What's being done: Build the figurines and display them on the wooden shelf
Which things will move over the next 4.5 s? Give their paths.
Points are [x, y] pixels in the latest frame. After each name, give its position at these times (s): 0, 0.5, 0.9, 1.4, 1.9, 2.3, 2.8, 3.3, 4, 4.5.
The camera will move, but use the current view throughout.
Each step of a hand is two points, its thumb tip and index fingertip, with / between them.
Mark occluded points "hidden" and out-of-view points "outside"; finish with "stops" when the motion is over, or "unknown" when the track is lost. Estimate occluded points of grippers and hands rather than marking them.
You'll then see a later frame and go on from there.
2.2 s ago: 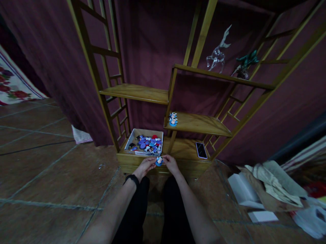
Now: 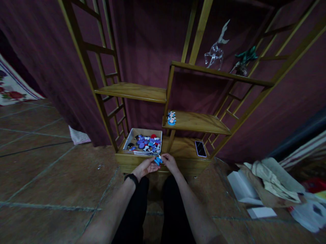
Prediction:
small figurine on a blue base: [158, 160] [158, 160] [158, 160] [158, 158] [159, 159] [160, 159] [158, 159] [162, 159] [227, 120] [222, 125]
left hand: [156, 157]/[159, 162] [155, 157]/[158, 161] [156, 159]/[158, 159] [158, 160]/[157, 156] [161, 164]/[159, 157] [161, 164]/[160, 158] [161, 165]/[158, 159] [163, 164]/[162, 161] [153, 155]/[152, 155] [155, 154]/[153, 155]
right hand: [162, 157]/[161, 157] [161, 160]/[160, 156] [162, 160]/[160, 156] [163, 155]/[161, 157] [160, 158]/[159, 158] [161, 159]/[160, 157] [160, 161]/[159, 158] [163, 164]/[162, 159] [228, 121]/[226, 117] [223, 127]/[220, 124]

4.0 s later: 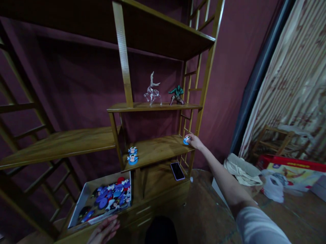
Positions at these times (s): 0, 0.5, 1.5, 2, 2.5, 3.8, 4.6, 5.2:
small figurine on a blue base: [187, 140] [185, 144] [186, 145] stops
round blue base: hidden hidden hidden hidden hidden [105, 203] [114, 193] [116, 184]
left hand: [116, 220]/[118, 217] [117, 218]/[119, 217] [103, 225]/[107, 223] [98, 232]/[98, 229] [94, 227]/[95, 226] [81, 196]/[80, 192] [84, 195]/[84, 191] [79, 196]/[79, 193]
right hand: [187, 141]/[185, 138] [187, 146]/[184, 144] [186, 146]/[183, 144] [189, 149]/[188, 143] unknown

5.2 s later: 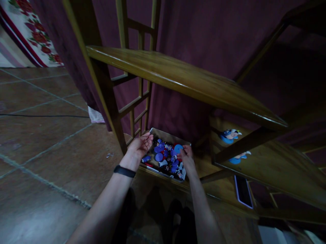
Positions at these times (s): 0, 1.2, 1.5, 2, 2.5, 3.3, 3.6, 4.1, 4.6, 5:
round blue base: [178, 149] [157, 139] [161, 142] [173, 150] stops
small white and dark figurine: hidden hidden hidden [184, 148] [185, 146] [180, 150] [180, 150] [180, 151] [177, 152] [173, 145]
left hand: [149, 138]/[149, 134] [157, 140]/[157, 136] [161, 142]/[160, 139] [172, 151]/[173, 148] [172, 149]/[171, 147] [176, 149]/[174, 148] [176, 149]/[174, 149] [176, 149]/[173, 151] [175, 153]/[172, 153] [172, 148]/[171, 148]
right hand: [181, 148]/[182, 148] [180, 171]/[179, 170] [179, 165]/[178, 163] [183, 150]/[184, 146] [185, 150]/[186, 145] [179, 152]/[178, 148] [180, 152]/[179, 148] [179, 153]/[178, 149] [177, 154]/[174, 149] [185, 152]/[183, 146]

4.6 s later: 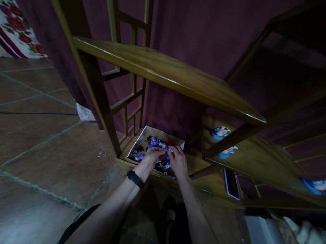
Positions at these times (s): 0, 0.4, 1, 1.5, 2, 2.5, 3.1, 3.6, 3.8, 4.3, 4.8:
round blue base: [167, 148] [167, 148] [169, 152] [167, 154] [169, 148] [169, 150] [170, 153] [167, 153] [167, 152] [168, 153] [162, 156]
small white and dark figurine: [171, 150] [167, 143] [170, 148] [170, 150] [170, 143] [170, 145] [170, 149] [168, 148] [167, 147] [169, 148] [164, 152]
left hand: [168, 150]/[166, 151] [165, 146]/[164, 146] [171, 151]/[169, 147] [167, 153]/[167, 149] [168, 151]/[169, 146] [170, 153]/[169, 147] [170, 151]/[168, 146] [166, 149]/[165, 148] [165, 149]/[165, 147] [168, 154]/[167, 148] [163, 162]/[163, 153]
right hand: [170, 152]/[168, 146] [178, 149]/[177, 144] [171, 151]/[170, 149] [170, 153]/[168, 151] [174, 149]/[172, 146] [172, 152]/[172, 148] [175, 150]/[173, 146] [172, 150]/[171, 147] [173, 150]/[170, 147] [172, 151]/[170, 148] [165, 157]/[164, 154]

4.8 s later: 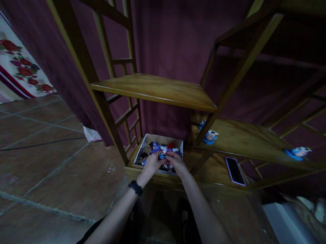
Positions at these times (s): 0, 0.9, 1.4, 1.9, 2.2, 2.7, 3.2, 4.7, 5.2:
left hand: [165, 161]/[164, 154] [165, 162]/[166, 154] [164, 159]/[166, 152] [165, 159]/[166, 152] [168, 156]/[167, 152] [166, 151]/[165, 153] stops
right hand: [165, 156]/[165, 153] [166, 155]/[165, 153] [167, 155]/[167, 150] [168, 154]/[168, 150] [169, 153]/[169, 150] [170, 152]/[169, 150] [170, 150]/[168, 150] [171, 151]/[169, 148] [169, 154]/[169, 151]

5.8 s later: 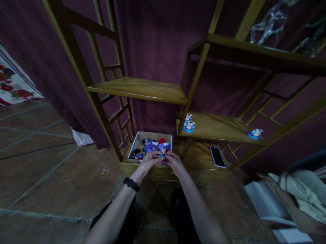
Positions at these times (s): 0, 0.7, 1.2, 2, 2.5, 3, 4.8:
round blue base: [162, 156] [169, 183] [174, 186] [176, 187] [183, 182] [178, 182] hidden
small white and dark figurine: [163, 152] [170, 176] [175, 180] [179, 181] [184, 180] [180, 176] hidden
left hand: [164, 159]/[162, 154] [174, 190]/[173, 180] [179, 191]/[174, 183] [177, 191]/[178, 186] [179, 192]/[184, 186] [180, 186]/[180, 178] [181, 183]/[178, 176]
right hand: [166, 155]/[166, 154] [171, 181]/[171, 178] [177, 186]/[175, 180] [180, 186]/[179, 181] [182, 188]/[181, 178] [182, 182]/[180, 176] unknown

